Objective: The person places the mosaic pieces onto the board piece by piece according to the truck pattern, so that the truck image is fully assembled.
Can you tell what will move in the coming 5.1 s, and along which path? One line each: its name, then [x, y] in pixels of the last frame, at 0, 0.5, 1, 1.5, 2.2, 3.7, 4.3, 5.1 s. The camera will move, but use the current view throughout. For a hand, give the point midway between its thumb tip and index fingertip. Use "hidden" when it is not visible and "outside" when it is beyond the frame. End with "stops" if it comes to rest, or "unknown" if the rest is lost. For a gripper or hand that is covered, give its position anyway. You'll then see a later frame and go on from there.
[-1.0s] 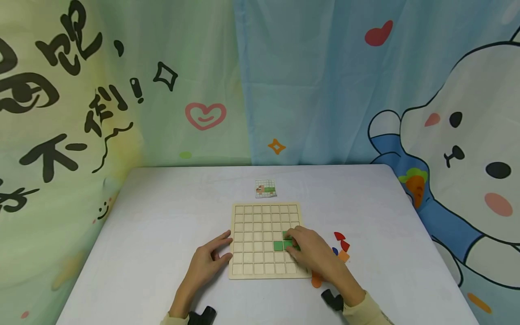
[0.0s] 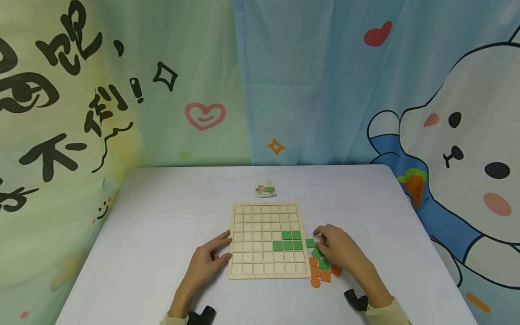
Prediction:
green square tile: [310, 243] [310, 241] [312, 239] [310, 237] [302, 235] [278, 236] stops
right hand: [318, 239] [315, 240] [319, 238] [318, 236] [310, 235] [286, 235] stops

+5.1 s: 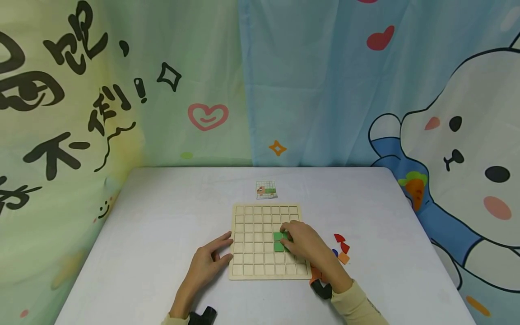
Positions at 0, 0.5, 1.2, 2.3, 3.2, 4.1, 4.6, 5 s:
green square tile: [317, 255] [317, 255] [317, 255] [317, 255] [317, 255] [319, 254] [315, 253] [301, 257]
right hand: [286, 236] [290, 235] [313, 236] [329, 250] [324, 252] [326, 252] [321, 251] [309, 254]

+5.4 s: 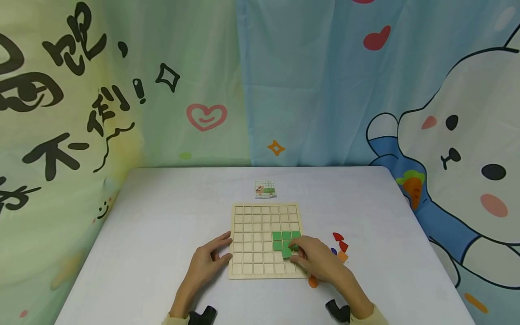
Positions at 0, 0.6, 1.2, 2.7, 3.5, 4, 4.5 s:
green square tile: [287, 253] [275, 248] [270, 245] stops
right hand: [294, 251] [282, 246] [278, 244] [276, 244] [307, 242] [324, 254] [331, 265]

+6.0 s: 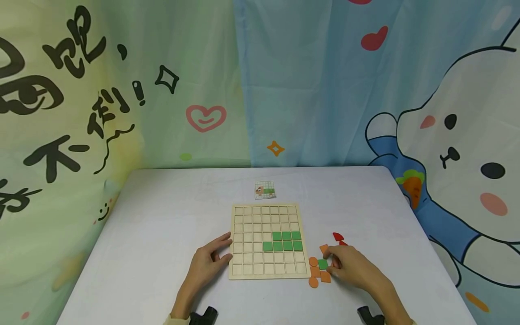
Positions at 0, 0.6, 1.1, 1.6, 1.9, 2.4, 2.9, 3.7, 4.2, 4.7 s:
green square tile: [323, 265] [322, 263] [322, 262] [322, 258] [317, 254] [308, 250] [299, 246] [286, 243] [278, 240] [273, 239]
right hand: [329, 264] [328, 263] [330, 261] [330, 258] [325, 255] [315, 250] [308, 245] [293, 242] [286, 240] [281, 238]

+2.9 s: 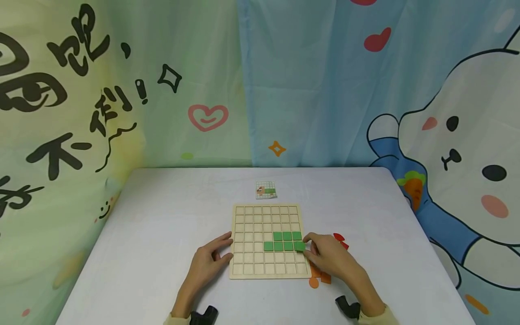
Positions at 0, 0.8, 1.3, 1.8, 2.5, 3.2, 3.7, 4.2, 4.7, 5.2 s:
green square tile: [300, 246] [287, 243] [279, 240] [274, 239] [270, 237] stops
right hand: [309, 245] [294, 242] [287, 240] [282, 238] [277, 235] [277, 234] [277, 234] [277, 234] [281, 234] [297, 235]

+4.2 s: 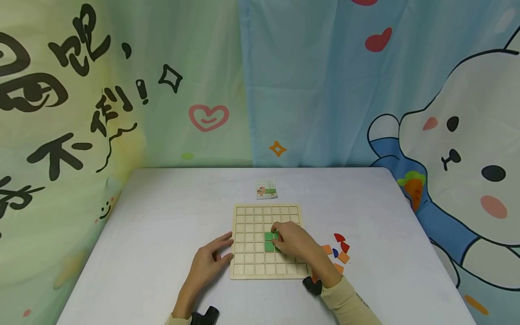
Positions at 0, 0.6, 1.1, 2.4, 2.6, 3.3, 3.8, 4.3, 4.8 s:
orange square tile: [327, 250] [327, 250] [327, 250] [327, 250] [327, 250] [327, 250] [327, 249] [317, 248] [301, 250]
right hand: [277, 234] [282, 234] [298, 235] [331, 249] [331, 249] [332, 249] [332, 248] [323, 248] [307, 249]

